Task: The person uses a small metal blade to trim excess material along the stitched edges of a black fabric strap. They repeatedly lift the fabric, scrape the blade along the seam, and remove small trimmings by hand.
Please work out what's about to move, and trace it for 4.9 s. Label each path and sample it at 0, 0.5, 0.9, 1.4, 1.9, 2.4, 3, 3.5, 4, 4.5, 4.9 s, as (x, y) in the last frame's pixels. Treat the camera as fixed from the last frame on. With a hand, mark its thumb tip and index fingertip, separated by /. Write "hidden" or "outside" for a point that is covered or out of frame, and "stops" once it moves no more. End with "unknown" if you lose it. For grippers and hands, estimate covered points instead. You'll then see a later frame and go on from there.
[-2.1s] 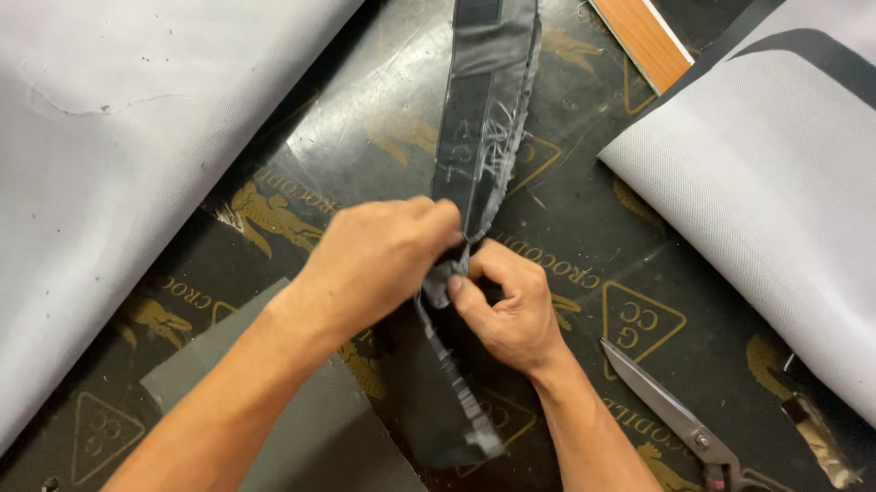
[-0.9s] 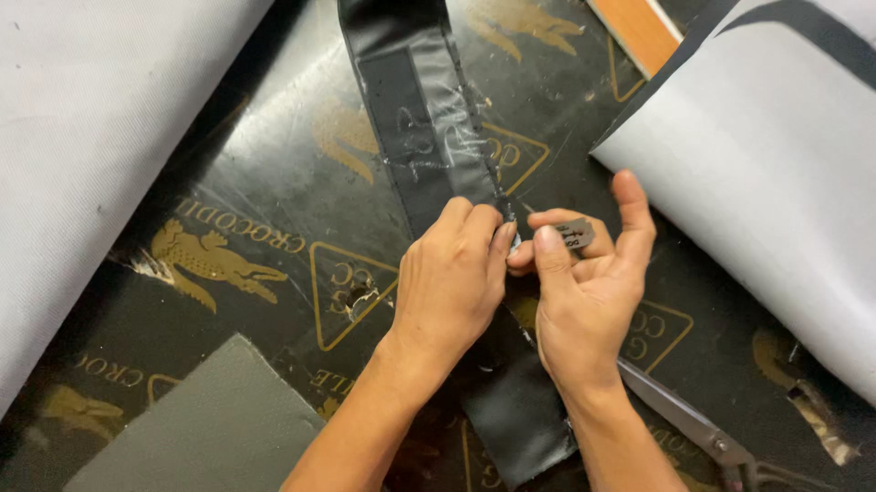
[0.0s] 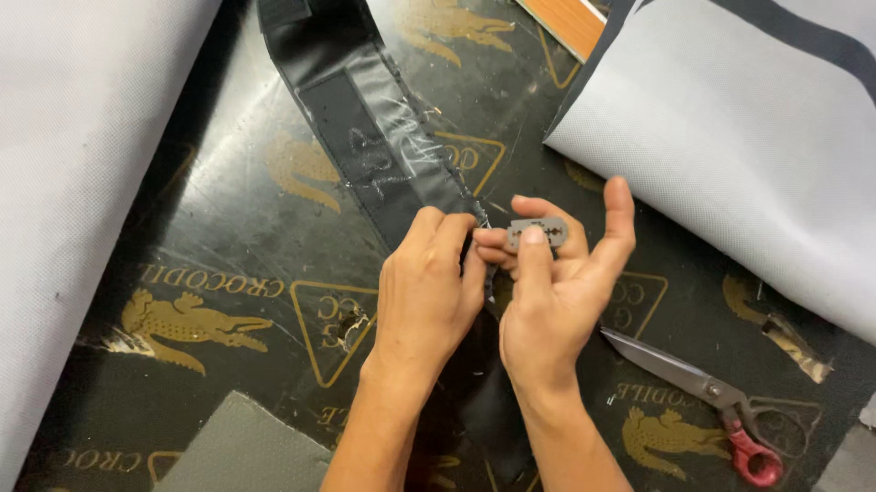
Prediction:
black fabric strap: (400, 178) (403, 180) (403, 181) (404, 180) (401, 182) (402, 182) (409, 184) (413, 188) (421, 189) (434, 191) (432, 184)
small metal razor blade: (538, 234) (535, 246) (523, 241) (515, 240) (510, 242) (532, 213) (521, 225) (532, 269) (598, 397) (582, 353) (564, 356)
left hand: (477, 245)/(471, 222) (480, 242)/(470, 231) (484, 241)/(472, 233) (485, 240)/(472, 233) (483, 239)/(471, 230) (483, 240)/(473, 230) (484, 240)/(471, 234) (489, 241)/(477, 237) (497, 242)/(488, 238) stops
right hand: (531, 229)/(613, 178) (528, 239)/(629, 191) (523, 236)/(629, 178) (511, 238)/(616, 180) (505, 238)/(548, 188) (531, 221)/(552, 188) (518, 235)/(516, 231) (524, 286)/(518, 277) (596, 403)/(582, 385) (591, 363)/(570, 354) (572, 366)/(557, 357)

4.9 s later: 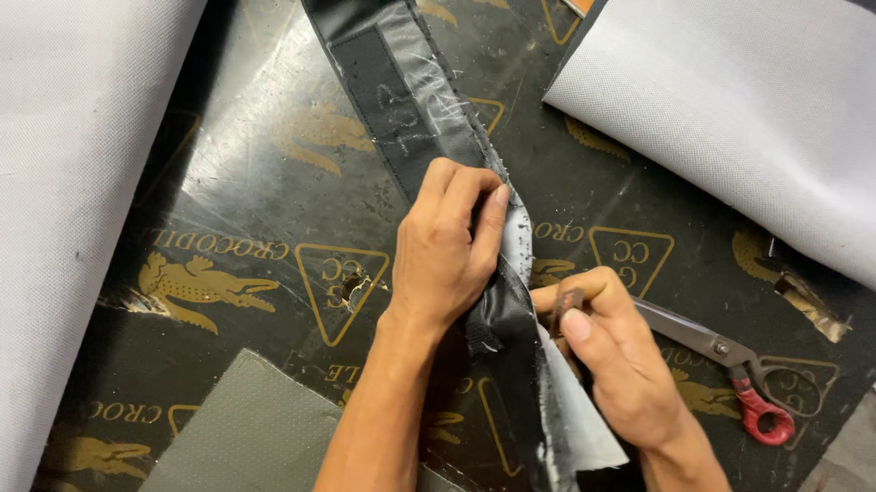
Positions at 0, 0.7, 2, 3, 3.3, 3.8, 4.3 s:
black fabric strap: (430, 137) (437, 133) (450, 142) (431, 162) (427, 163) (428, 147) (425, 148)
small metal razor blade: (567, 309) (627, 273) (651, 291) (581, 194) (546, 207) (579, 199) (521, 206)
left hand: (502, 192)/(493, 186) (529, 200)/(517, 178) (536, 337)/(549, 314) (505, 371)/(520, 354) (505, 380)/(508, 357) (518, 290)/(509, 258) (484, 221)/(464, 227)
right hand: (575, 318)/(560, 311) (636, 275)/(620, 275) (655, 286)/(639, 285) (590, 211)/(577, 209) (552, 210)/(549, 210) (578, 205)/(576, 200) (519, 218)/(527, 210)

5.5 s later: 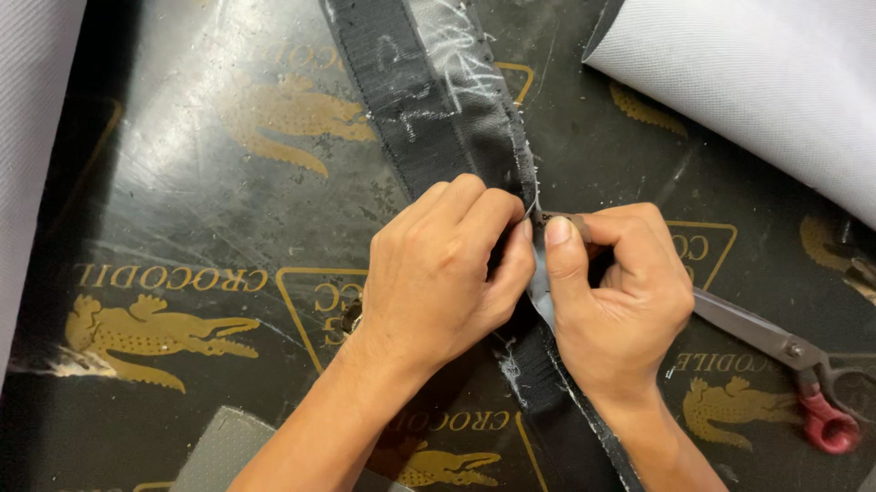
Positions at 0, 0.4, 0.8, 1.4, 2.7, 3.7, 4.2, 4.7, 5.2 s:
black fabric strap: (449, 134) (448, 134) (449, 133) (448, 130) (443, 129) (434, 126) (433, 122) (439, 124) (426, 126)
small metal razor blade: (564, 227) (560, 228) (560, 224) (562, 204) (556, 134) (532, 76) (510, 7) outside (488, 3)
left hand: (527, 227)/(512, 223) (527, 229)/(512, 225) (528, 230)/(514, 226) (529, 230)/(512, 226) (530, 230)/(515, 225) (525, 232)/(510, 225) (527, 230)/(510, 226) (524, 241)/(505, 244) (523, 253)/(507, 252)
right hand: (557, 220)/(568, 242) (554, 222)/(566, 238) (552, 217)/(563, 231) (556, 198)/(561, 211) (548, 131)/(543, 137) (522, 77)/(522, 98) (500, 6)/(501, 34) outside/(491, 12) (470, 6)/(473, 27)

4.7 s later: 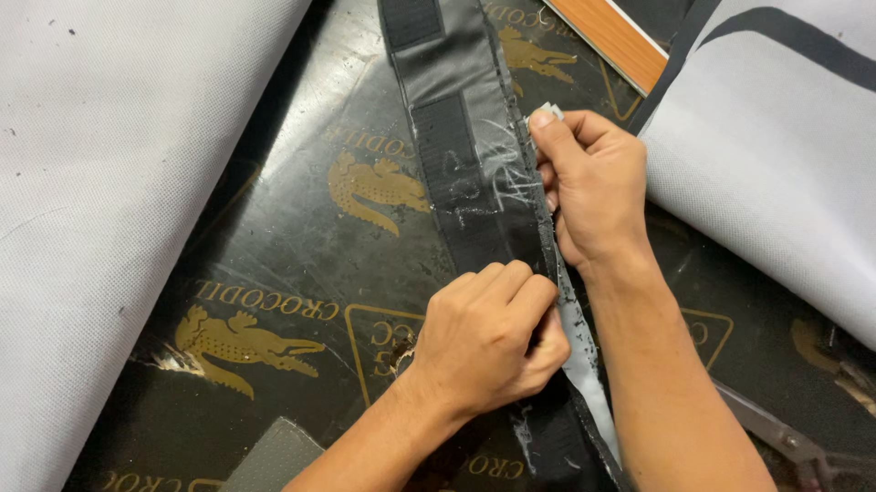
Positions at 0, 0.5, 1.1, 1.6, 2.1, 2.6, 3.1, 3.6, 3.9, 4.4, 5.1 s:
black fabric strap: (493, 212) (482, 212) (451, 166) (418, 107) (402, 101) (411, 116) (407, 143) (405, 189) (403, 192) (403, 200) (402, 199)
small metal razor blade: (546, 116) (536, 129) (513, 139) (498, 145) (488, 155) (469, 159) (480, 173) (471, 234) stops
left hand: (551, 309)/(536, 310) (550, 319)/(537, 317) (530, 257)/(507, 211) (485, 209)/(452, 150) (446, 193)/(431, 150) (436, 194)/(420, 157) (447, 218)/(426, 173) (451, 251)/(432, 207) (447, 243)/(435, 237) (448, 243)/(436, 243) (456, 247)/(437, 249)
right hand: (540, 114)/(537, 135) (523, 130)/(522, 143) (507, 133)/(511, 139) (504, 134)/(501, 132) (492, 141)/(488, 142) (482, 143)/(485, 156) (477, 172)/(480, 174) (473, 233)/(476, 231) (475, 216)/(476, 219) (481, 226)/(487, 214) (475, 223)/(484, 212)

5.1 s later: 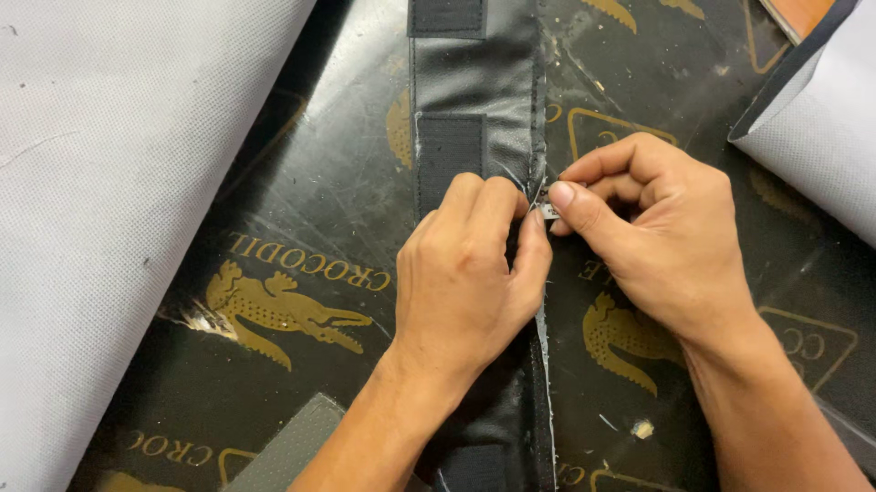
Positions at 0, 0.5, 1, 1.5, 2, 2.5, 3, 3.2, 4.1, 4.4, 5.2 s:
small metal razor blade: (550, 205) (553, 195) (553, 191) (555, 183) (554, 191) (553, 194) (554, 190) (553, 186) (553, 200) (556, 185) (552, 184)
right hand: (560, 190)/(572, 176) (564, 184)/(575, 171) (561, 170)/(570, 162) (565, 166)/(570, 150) (561, 175)/(561, 173) (556, 172)/(556, 175) (557, 166)/(556, 169) (557, 163)/(556, 167) (563, 182)/(563, 189) (568, 166)/(563, 173) (557, 160)/(552, 169)

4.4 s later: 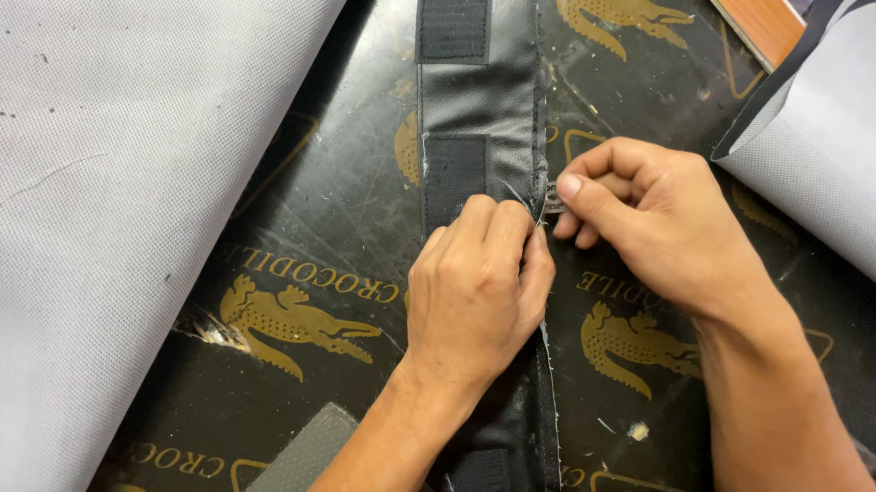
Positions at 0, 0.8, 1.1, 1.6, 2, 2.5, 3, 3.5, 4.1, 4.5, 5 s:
left hand: (540, 233)/(523, 240) (540, 233)/(522, 240) (539, 235)/(522, 240) (538, 239)/(521, 242) (539, 238)/(522, 241) (537, 240)/(522, 242) (538, 238)/(521, 241) (538, 238)/(522, 243) (537, 241)/(521, 245) (531, 236)/(516, 237) (520, 229)/(508, 230)
right hand: (565, 183)/(560, 189) (555, 177)/(550, 185) (553, 176)/(548, 184) (554, 175)/(550, 184) (556, 171)/(552, 179) (554, 172)/(550, 180) (559, 166)/(553, 176) (559, 162)/(553, 171) (555, 160)/(552, 168) (558, 183)/(552, 178) (551, 192)/(545, 187)

